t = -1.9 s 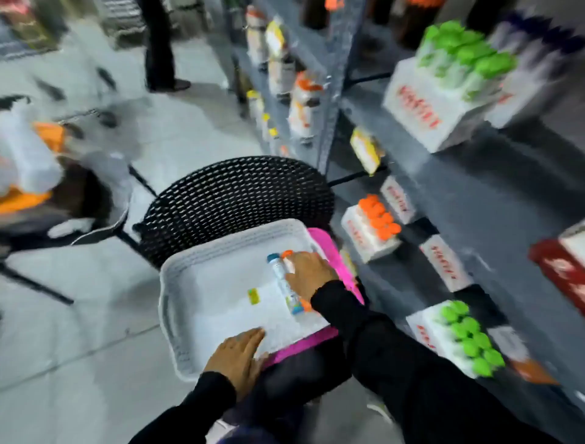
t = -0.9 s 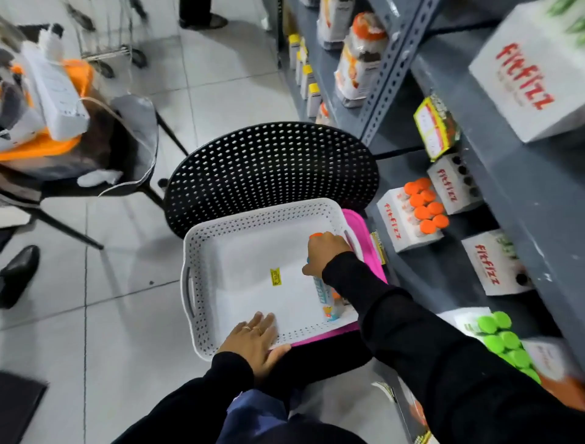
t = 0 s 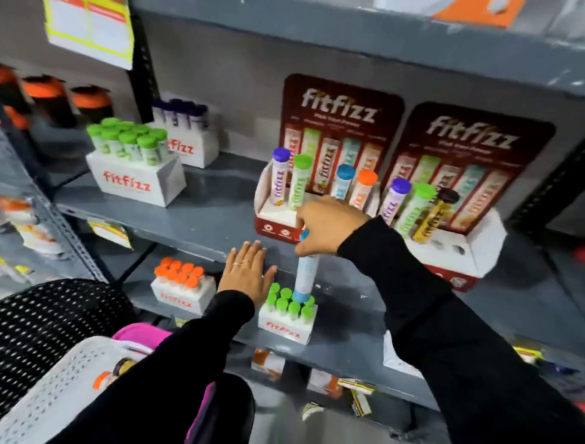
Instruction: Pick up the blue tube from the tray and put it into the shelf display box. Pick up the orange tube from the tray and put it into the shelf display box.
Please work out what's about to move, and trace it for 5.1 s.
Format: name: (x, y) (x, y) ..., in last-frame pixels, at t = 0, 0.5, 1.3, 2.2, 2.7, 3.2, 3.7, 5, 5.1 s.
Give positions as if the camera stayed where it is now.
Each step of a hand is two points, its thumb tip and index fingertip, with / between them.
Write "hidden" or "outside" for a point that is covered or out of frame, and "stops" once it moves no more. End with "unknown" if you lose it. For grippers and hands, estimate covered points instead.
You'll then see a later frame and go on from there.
blue-capped fitfizz tube: (306, 269) (351, 262) (443, 238) (459, 224) (469, 220) stops
orange-capped fitfizz tube: (107, 383) (107, 383) (107, 383) (107, 383) (107, 383) (107, 383) (109, 413) (340, 263) (356, 260)
left hand: (274, 267)/(260, 256) (296, 272)/(277, 246) (299, 272)/(275, 247) (300, 274)/(277, 249) (296, 279)/(276, 265) outside outside (303, 285)/(282, 277) (311, 280)/(288, 277)
right hand: (293, 246)/(299, 229) (351, 239)/(347, 239) (459, 211)/(447, 200) (466, 208)/(473, 197) (298, 243)/(284, 227) (104, 394)/(79, 385) (95, 400)/(91, 392) (342, 237)/(326, 230) (360, 236)/(339, 227)

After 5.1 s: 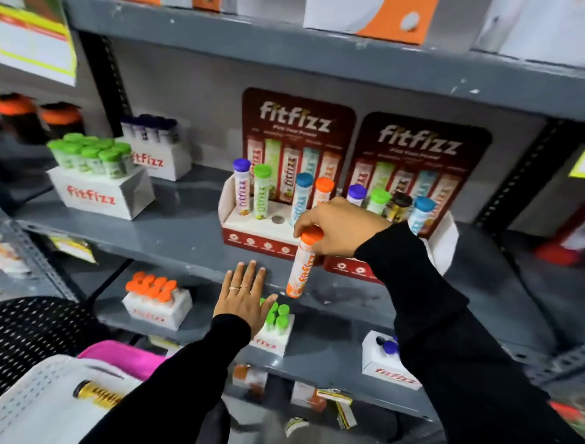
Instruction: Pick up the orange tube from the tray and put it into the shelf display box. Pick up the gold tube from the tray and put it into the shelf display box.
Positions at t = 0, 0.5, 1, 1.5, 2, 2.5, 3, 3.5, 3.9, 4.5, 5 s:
orange-capped fitfizz tube: (303, 263) (310, 227) (413, 230) (436, 228) (439, 226) (439, 226) (437, 233) stops
gold tube with black cap: (103, 396) (103, 396) (103, 396) (103, 396) (103, 396) (103, 396) (103, 396) (103, 396) (103, 396) (96, 405) (175, 315)
left hand: (275, 286)/(255, 285) (280, 282)/(266, 257) (280, 282)/(267, 256) (280, 280)/(268, 253) (282, 284)/(268, 255) (278, 278)/(267, 254) (279, 277)/(262, 266) outside outside outside (147, 345)/(142, 346)
right hand: (310, 239)/(292, 231) (314, 201)/(312, 192) (422, 190)/(414, 189) (463, 206)/(454, 195) (468, 209)/(457, 193) (468, 210)/(459, 197) (414, 193)/(405, 166) (116, 350)/(108, 359) (74, 401)/(80, 392) (76, 391)/(81, 393) (173, 291)/(180, 290)

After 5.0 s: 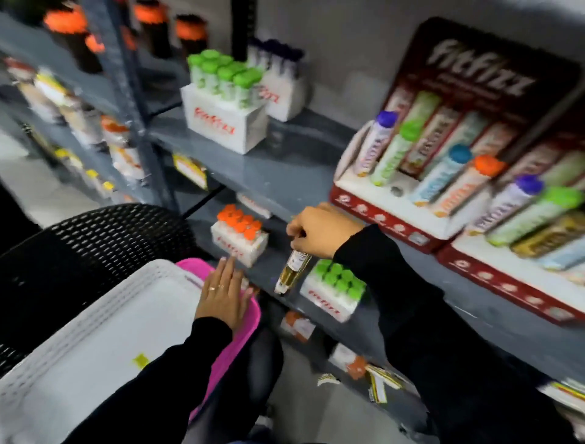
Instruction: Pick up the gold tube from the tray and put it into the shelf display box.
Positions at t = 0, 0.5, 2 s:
gold tube with black cap: (293, 266) (422, 239) (430, 158)
left hand: (249, 280)/(239, 277) (363, 240)/(335, 232) (370, 235)/(350, 211)
right hand: (294, 242)/(297, 242) (436, 228)/(421, 204) (418, 163)/(431, 155)

